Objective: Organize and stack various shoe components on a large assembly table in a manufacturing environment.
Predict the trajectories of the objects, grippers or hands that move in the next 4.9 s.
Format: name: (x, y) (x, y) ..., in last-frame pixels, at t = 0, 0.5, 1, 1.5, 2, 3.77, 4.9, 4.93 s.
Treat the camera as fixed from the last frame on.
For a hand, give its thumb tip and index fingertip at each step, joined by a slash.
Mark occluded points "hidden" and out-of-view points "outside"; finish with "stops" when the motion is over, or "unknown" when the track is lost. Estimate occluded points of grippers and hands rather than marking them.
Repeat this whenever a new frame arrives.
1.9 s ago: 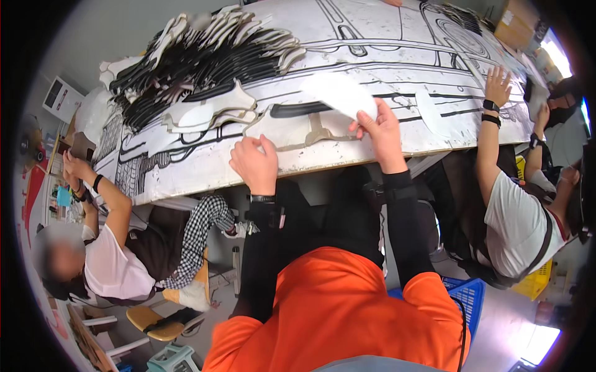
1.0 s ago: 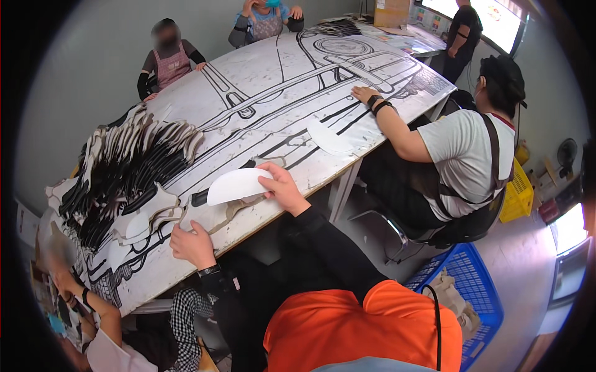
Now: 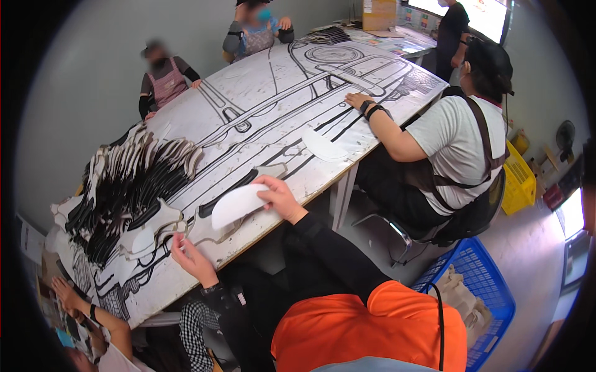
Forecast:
white half-moon insert: (238, 204) (234, 196) (241, 188) (243, 204) (247, 204) (247, 209) (251, 200) (251, 200)
beige shoe upper with black collar: (219, 228) (219, 228) (219, 228) (212, 207) (211, 213) (216, 209) (227, 203) (228, 202)
left hand: (186, 241)/(175, 233) (195, 237)/(192, 240) (196, 229)/(189, 228) (217, 231)/(213, 236) (221, 230)/(214, 234) (221, 231)/(212, 235) (254, 199)/(246, 192) (254, 198)/(246, 192)
right hand: (259, 194)/(252, 187) (252, 190)/(249, 182) (263, 181)/(263, 173) (259, 187)/(257, 179) (262, 185)/(259, 178) (259, 191)/(255, 186) (276, 186)/(288, 188) (274, 187)/(286, 188)

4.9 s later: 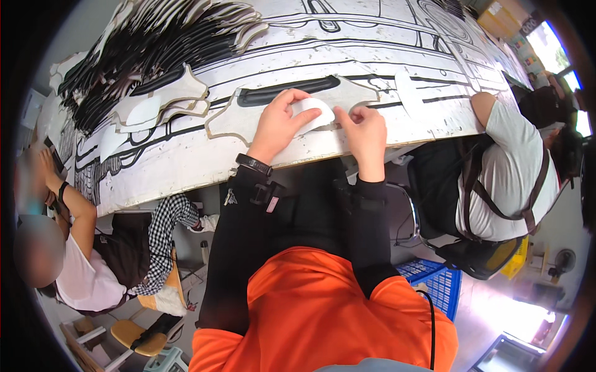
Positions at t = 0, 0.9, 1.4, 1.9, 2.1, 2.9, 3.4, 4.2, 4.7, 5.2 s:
white half-moon insert: (312, 113) (317, 116) (317, 114) (319, 118) (320, 119) (299, 106) (284, 109) (274, 99) (265, 96) (257, 102)
beige shoe upper with black collar: (291, 104) (299, 102) (299, 101) (301, 102) (307, 103) (296, 79) (278, 82) (276, 77) (264, 74) (257, 82)
left hand: (318, 113)/(310, 100) (326, 117)/(310, 106) (324, 114)/(308, 105) (310, 104)/(300, 97) (308, 112)/(297, 108) (274, 102)/(290, 97) (262, 107)/(273, 99) (256, 101)/(267, 96) (253, 92)/(256, 94) (261, 100)/(255, 99)
right hand: (344, 111)/(356, 120) (348, 102)/(341, 112) (348, 101)/(340, 112) (338, 106)/(338, 116) (333, 112)/(339, 114) (313, 104)/(310, 98) (287, 108)/(284, 98) (273, 98)/(272, 89) (270, 99)/(272, 90) (273, 103)/(278, 107)

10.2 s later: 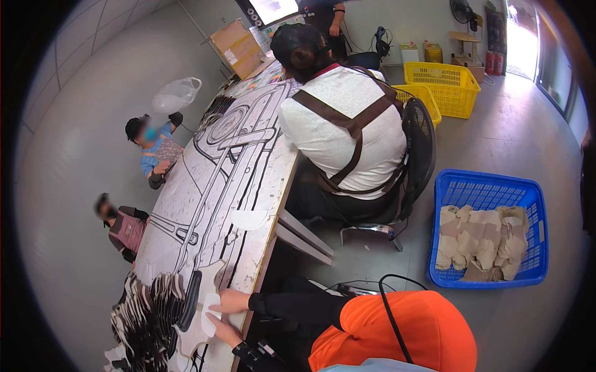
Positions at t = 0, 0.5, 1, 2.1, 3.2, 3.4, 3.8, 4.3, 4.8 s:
white half-moon insert: (210, 312) (210, 312) (210, 313) (210, 312) (212, 312) (211, 313) (211, 311) (217, 313) (225, 300)
beige shoe upper with black collar: (199, 305) (200, 306) (200, 307) (200, 305) (202, 306) (200, 308) (201, 307) (204, 306) (212, 297)
left hand: (206, 313)/(213, 311) (208, 314)/(211, 312) (206, 316)/(211, 312) (206, 315)/(211, 312) (208, 315)/(212, 311) (206, 317)/(210, 312) (206, 316)/(209, 312) (212, 317)/(213, 312) (221, 308)/(224, 303)
right hand: (212, 309)/(220, 305) (212, 308)/(220, 304) (211, 309)/(219, 304) (212, 309)/(217, 304) (212, 309)/(222, 304) (212, 310)/(223, 306) (212, 310)/(221, 304) (217, 312)/(216, 309) (224, 303)/(226, 301)

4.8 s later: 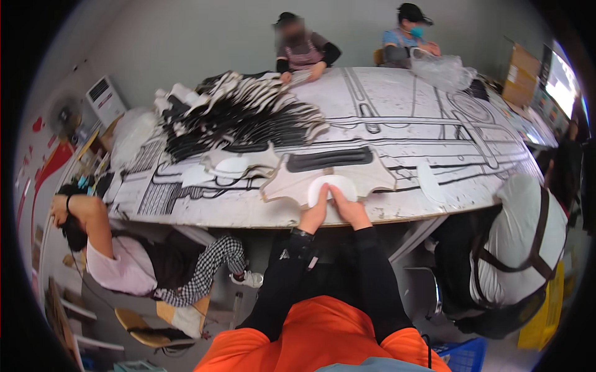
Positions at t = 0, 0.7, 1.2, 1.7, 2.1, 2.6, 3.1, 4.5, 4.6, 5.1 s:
white half-moon insert: (332, 188) (231, 156) (224, 167) (238, 163) (247, 196) (306, 199) (328, 189) hidden hidden hidden
beige shoe upper with black collar: (329, 173) (236, 143) (239, 158) (250, 154) (264, 188) (325, 187) (341, 196) (322, 192) (322, 197) (267, 249)
small stack of shoe uppers: (237, 164) (237, 164) (237, 164) (254, 156) (266, 165) (320, 175) (339, 193) (346, 187) (347, 193) (286, 244)
left hand: (323, 188)/(325, 186) (229, 152)/(231, 160) (220, 160)/(220, 162) (232, 158)/(234, 156) (247, 178)/(248, 179) (311, 181)/(308, 165) (289, 145)/(279, 110) (321, 191)/(324, 178) (316, 204)/(325, 197) (266, 267)/(284, 252)
right hand: (331, 190)/(330, 189) (331, 191)/(331, 190) (330, 194)/(330, 194) (335, 199)/(333, 199) (347, 257)/(342, 256) (329, 199)/(337, 189) (350, 194)/(358, 192) (345, 217)/(360, 206) (339, 234)/(357, 215) (303, 295)/(300, 263)

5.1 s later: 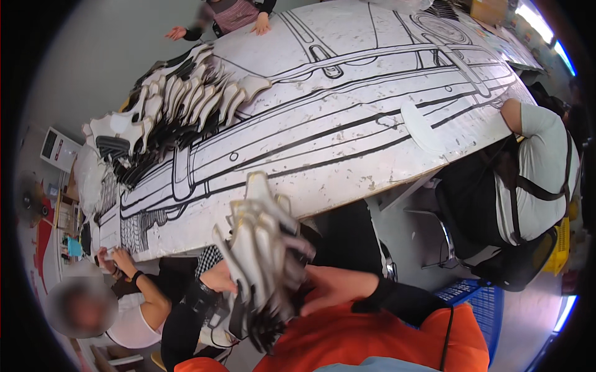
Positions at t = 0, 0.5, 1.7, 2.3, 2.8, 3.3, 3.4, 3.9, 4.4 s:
white half-moon insert: hidden hidden hidden hidden (345, 324) (346, 325) (342, 317) (386, 295) (397, 286)
beige shoe upper with black collar: (251, 265) (313, 294) (322, 325) (318, 341) (333, 339) (336, 339) (333, 331) (368, 297) (375, 285)
small stack of shoe uppers: (268, 265) (314, 306) (328, 335) (313, 350) (322, 347) (324, 350) (319, 345) (343, 301) (340, 275)
left hand: (258, 286)/(272, 254) (299, 297)/(321, 274) (318, 329)/(328, 313) (308, 342)/(326, 322) (336, 345)/(341, 310) (341, 338)/(352, 302) (344, 320)/(352, 289) (321, 321)/(342, 306) (329, 314)/(341, 287)
right hand: (308, 308)/(293, 271) (391, 244)/(396, 245) (376, 350)/(372, 350) (397, 307)/(392, 302) (352, 340)/(347, 327) (351, 338)/(341, 322) (357, 340)/(348, 322) (376, 329)/(375, 305) (378, 321)/(394, 290)

